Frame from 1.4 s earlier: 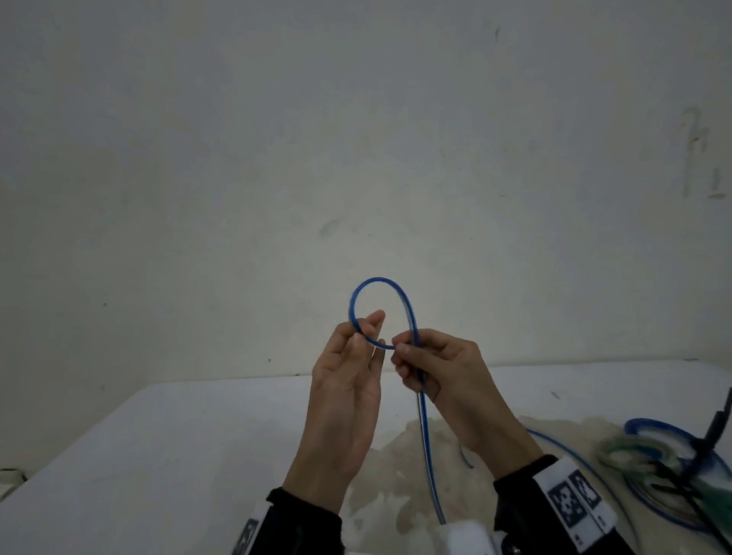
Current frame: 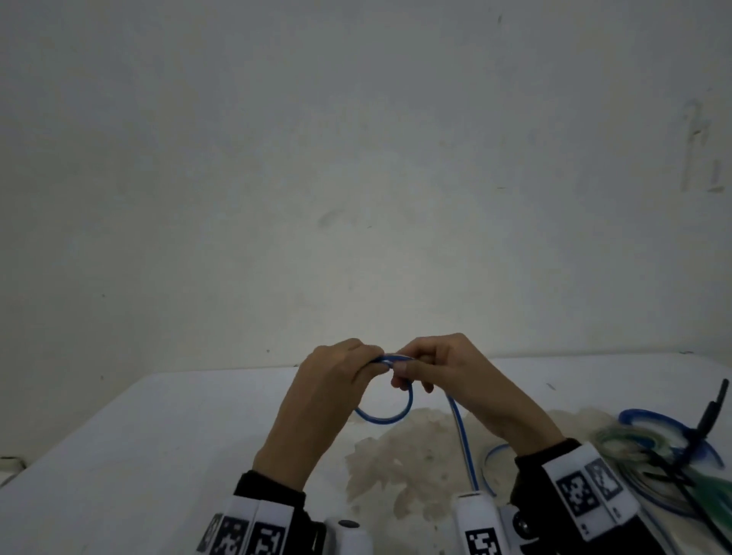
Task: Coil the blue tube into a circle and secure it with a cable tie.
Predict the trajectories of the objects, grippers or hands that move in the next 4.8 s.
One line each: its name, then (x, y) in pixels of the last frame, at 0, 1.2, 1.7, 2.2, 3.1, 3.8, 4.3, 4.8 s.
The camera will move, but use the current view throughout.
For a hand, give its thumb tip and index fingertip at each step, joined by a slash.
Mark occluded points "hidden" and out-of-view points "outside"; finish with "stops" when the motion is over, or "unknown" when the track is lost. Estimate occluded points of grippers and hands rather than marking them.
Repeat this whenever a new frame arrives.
blue tube: (389, 389) (384, 369) (375, 340) (393, 379) (392, 360) (381, 351) (388, 399) (368, 342)
left hand: (387, 363)/(382, 369) (353, 328)/(367, 358) (337, 313)/(348, 339) (367, 332)/(388, 362) (355, 321)/(381, 345) (340, 311)/(367, 318) (384, 357)/(378, 390) (335, 312)/(345, 342)
right hand: (394, 363)/(387, 372) (397, 339)/(386, 360) (403, 331)/(383, 350) (401, 343)/(403, 372) (413, 332)/(415, 361) (405, 329)/(401, 364) (396, 356)/(397, 390) (388, 337)/(369, 357)

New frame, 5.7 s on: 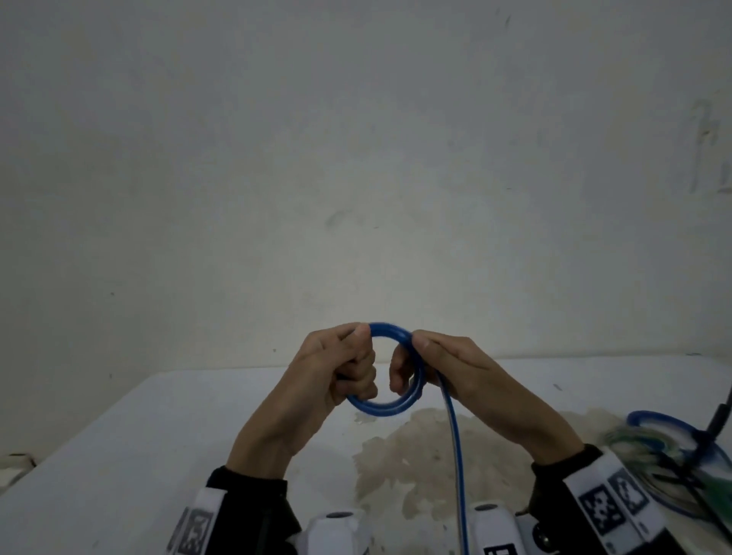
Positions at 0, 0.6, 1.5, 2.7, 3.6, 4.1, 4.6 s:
blue tube: (384, 370) (391, 360) (383, 386) (381, 394) (385, 354) (381, 380) (388, 328)
left hand: (369, 322)/(346, 358) (365, 330)/(384, 360) (376, 338)/(384, 365) (391, 333)/(376, 372) (351, 301)/(364, 338) (362, 335)/(375, 364) (341, 304)/(362, 322)
right hand: (411, 337)/(390, 372) (414, 340)/(415, 372) (397, 351)/(405, 388) (395, 348)/(393, 382) (411, 363)/(398, 363) (405, 362)/(395, 374) (430, 311)/(399, 324)

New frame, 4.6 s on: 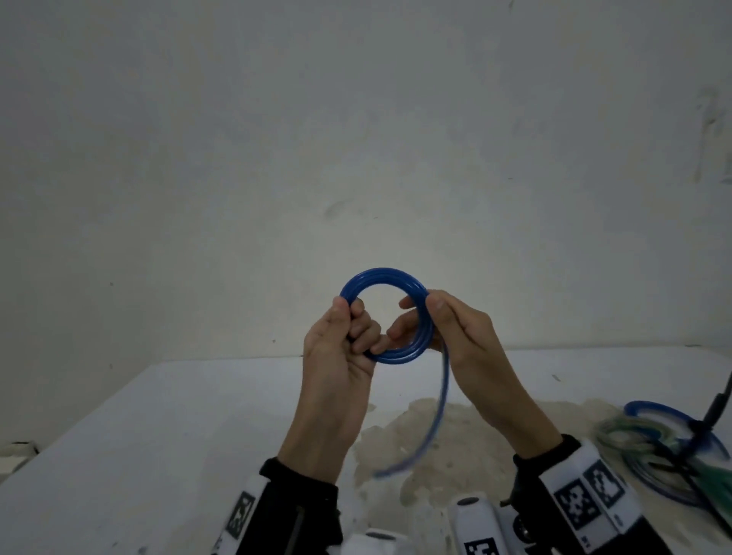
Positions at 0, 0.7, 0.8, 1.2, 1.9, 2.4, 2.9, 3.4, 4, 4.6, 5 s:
blue tube: (387, 317) (391, 359) (393, 350) (391, 331) (398, 339) (406, 354) (403, 331) (407, 335) (400, 328) (438, 347) (503, 390)
left hand: (339, 293)/(360, 311) (368, 315)/(382, 344) (365, 303)/(373, 335) (345, 299)/(367, 324) (358, 309)/(385, 334) (375, 305)/(383, 340) (357, 289)/(376, 323) (358, 300)/(386, 329) (353, 298)/(380, 326) (398, 301)/(415, 337) (458, 332)/(474, 368)
right hand: (428, 300)/(398, 313) (416, 315)/(403, 345) (422, 304)/(399, 331) (430, 301)/(393, 314) (424, 314)/(425, 353) (427, 303)/(399, 336) (460, 314)/(423, 318) (471, 320)/(449, 310) (447, 309)/(443, 308) (485, 331)/(472, 324) (553, 388)/(533, 384)

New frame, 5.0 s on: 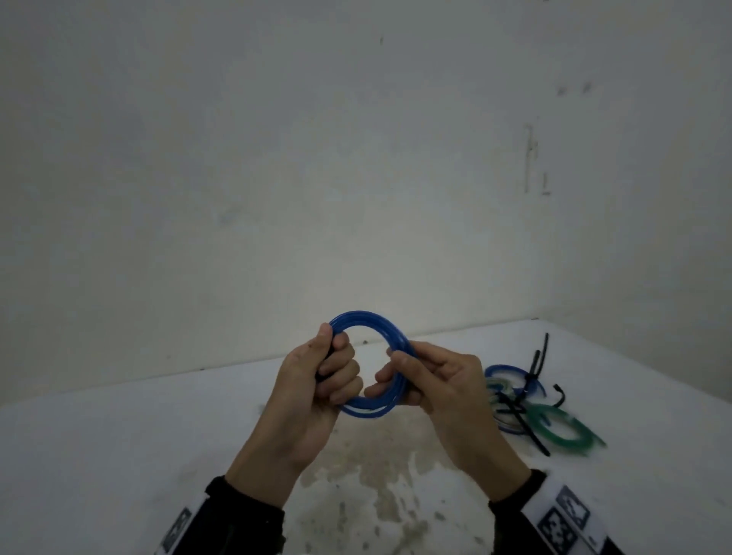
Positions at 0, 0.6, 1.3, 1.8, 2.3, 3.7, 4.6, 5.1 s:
blue tube: (365, 364) (394, 391) (362, 392) (319, 360) (318, 361) (306, 356) (305, 381) (304, 367)
black cable tie: (562, 397) (562, 397) (558, 332) (389, 353) (326, 332) (301, 328) (303, 346) (300, 339)
left hand: (330, 321)/(341, 349) (359, 351)/(369, 379) (332, 351)/(351, 377) (285, 328)/(308, 351) (289, 325)/(305, 358) (291, 312)/(308, 326) (276, 330)/(292, 317) (262, 299)/(284, 327)
right hand: (400, 356)/(387, 356) (556, 387)/(561, 381) (549, 320)/(562, 327) (390, 322)/(398, 340) (321, 306)/(323, 310) (321, 309)/(310, 309) (311, 312)/(299, 324) (324, 304)/(303, 316)

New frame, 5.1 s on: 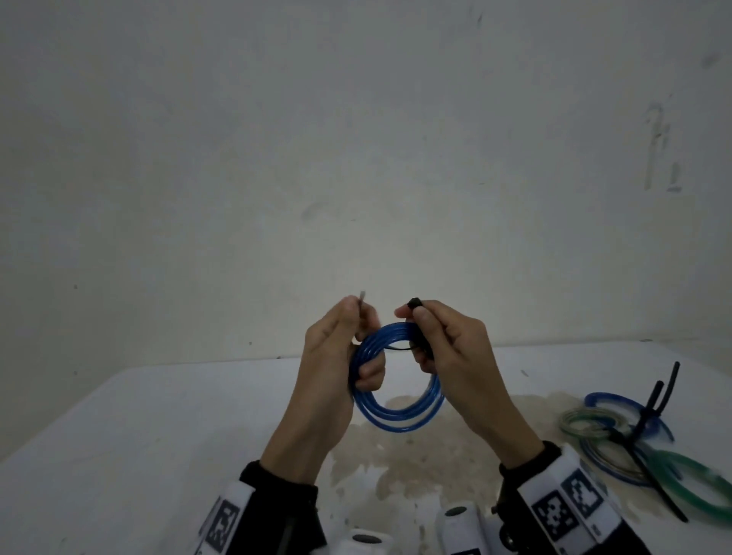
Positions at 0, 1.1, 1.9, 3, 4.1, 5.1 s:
blue tube: (397, 377) (389, 386) (391, 393) (357, 394) (367, 331) (382, 351)
black cable tie: (395, 346) (389, 351) (389, 360) (381, 345) (416, 336) (412, 326)
left hand: (356, 299)/(378, 330) (375, 310)/(364, 347) (376, 304)/(385, 345) (380, 323)/(382, 342) (388, 339)/(352, 361) (388, 330)/(382, 364)
right hand: (419, 308)/(396, 320) (391, 321)/(376, 314) (392, 325)/(380, 323) (410, 311)/(407, 332) (441, 353)/(420, 355) (399, 324)/(402, 337)

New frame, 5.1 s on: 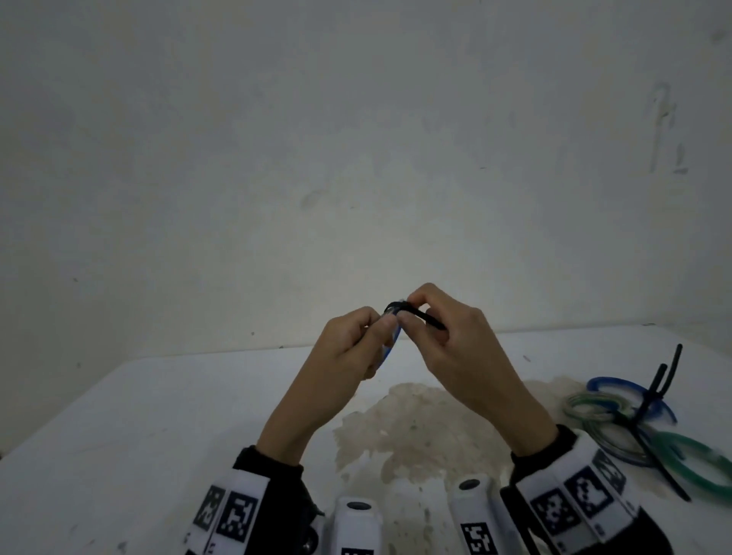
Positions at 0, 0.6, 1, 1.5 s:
blue tube: (384, 336) (391, 353) (379, 344) (392, 351)
black cable tie: (414, 311) (398, 305) (390, 302) (391, 305)
left hand: (390, 316)/(384, 350) (378, 307)/(386, 342) (348, 306)/(367, 331) (353, 310)/(378, 334)
right hand: (401, 310)/(404, 322) (413, 303)/(409, 316) (410, 338)/(402, 345) (410, 342)/(400, 340)

